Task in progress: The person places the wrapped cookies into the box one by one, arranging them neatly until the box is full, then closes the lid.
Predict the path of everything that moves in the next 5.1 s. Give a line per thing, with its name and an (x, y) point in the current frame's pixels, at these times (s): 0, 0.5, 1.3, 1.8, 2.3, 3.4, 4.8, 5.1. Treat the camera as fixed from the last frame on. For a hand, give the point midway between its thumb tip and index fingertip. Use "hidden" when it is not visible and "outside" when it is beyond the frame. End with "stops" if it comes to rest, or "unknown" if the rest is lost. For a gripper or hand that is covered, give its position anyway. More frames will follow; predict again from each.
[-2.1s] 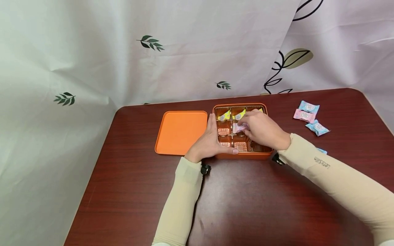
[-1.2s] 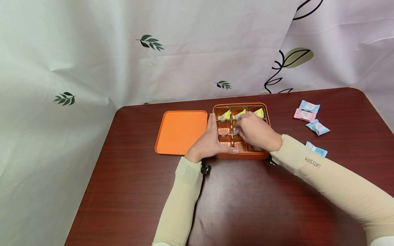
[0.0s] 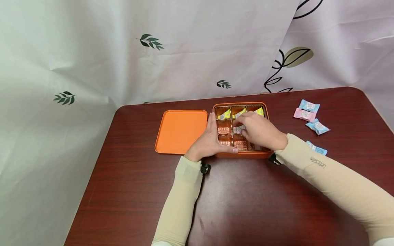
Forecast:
right hand: (237, 127) (240, 123) (247, 118) (258, 115) (266, 113) (286, 113) (307, 114) (307, 114)

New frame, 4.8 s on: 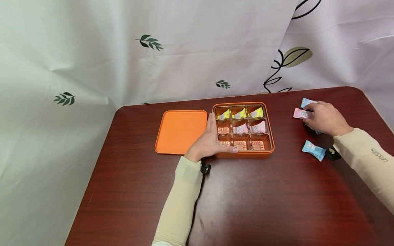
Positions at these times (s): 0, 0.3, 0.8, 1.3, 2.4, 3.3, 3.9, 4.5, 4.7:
pink wrapped cookie: (303, 114) (303, 115) (303, 114) (300, 110) (289, 109) (273, 112) (261, 114) (249, 118) (247, 118)
right hand: (307, 113) (307, 113) (307, 113) (305, 111) (295, 110) (277, 114) (264, 115) (251, 118) (248, 118)

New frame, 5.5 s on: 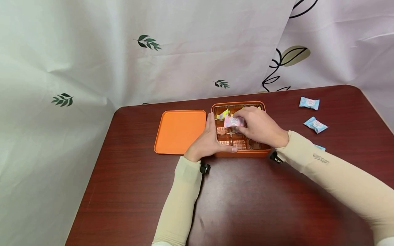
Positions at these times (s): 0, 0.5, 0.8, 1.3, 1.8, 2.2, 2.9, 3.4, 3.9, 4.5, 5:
pink wrapped cookie: (233, 122) (229, 124) (227, 125) (225, 126) stops
right hand: (235, 122) (229, 125) (227, 125) (224, 125) (222, 128) (221, 129) (220, 127) (224, 127) (230, 127) (247, 125) (262, 129)

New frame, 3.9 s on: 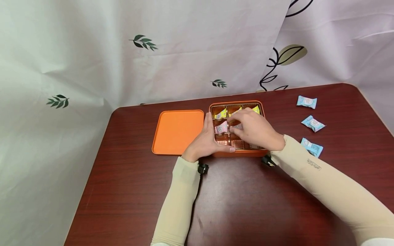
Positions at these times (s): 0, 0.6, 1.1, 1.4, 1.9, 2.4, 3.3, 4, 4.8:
right hand: (228, 127) (245, 125) (259, 128) (269, 132) (290, 142) (305, 149) (313, 152) (314, 149) (316, 141)

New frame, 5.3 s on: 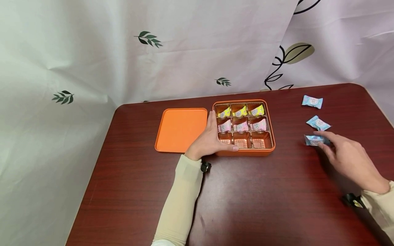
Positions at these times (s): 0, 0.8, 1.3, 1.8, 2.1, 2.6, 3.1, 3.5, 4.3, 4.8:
blue wrapped cookie: (316, 141) (317, 141) (309, 140) (305, 138) (302, 137) (297, 136) (293, 136) (289, 136) (277, 137) (272, 138)
right hand: (319, 139) (321, 143) (311, 141) (308, 141) (305, 140) (300, 139) (296, 137) (291, 137) (278, 138) (273, 140)

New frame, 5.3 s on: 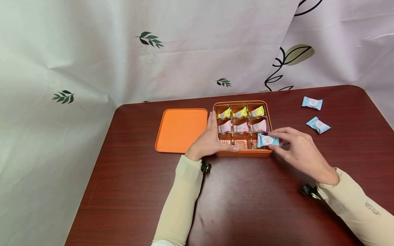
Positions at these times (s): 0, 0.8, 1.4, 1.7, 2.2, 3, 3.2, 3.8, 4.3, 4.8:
blue wrapped cookie: (268, 141) (264, 142) (262, 142) stops
right hand: (269, 142) (264, 141) (262, 141) (261, 142) (258, 143) (259, 143) (260, 144) (262, 137) (266, 135) (272, 130)

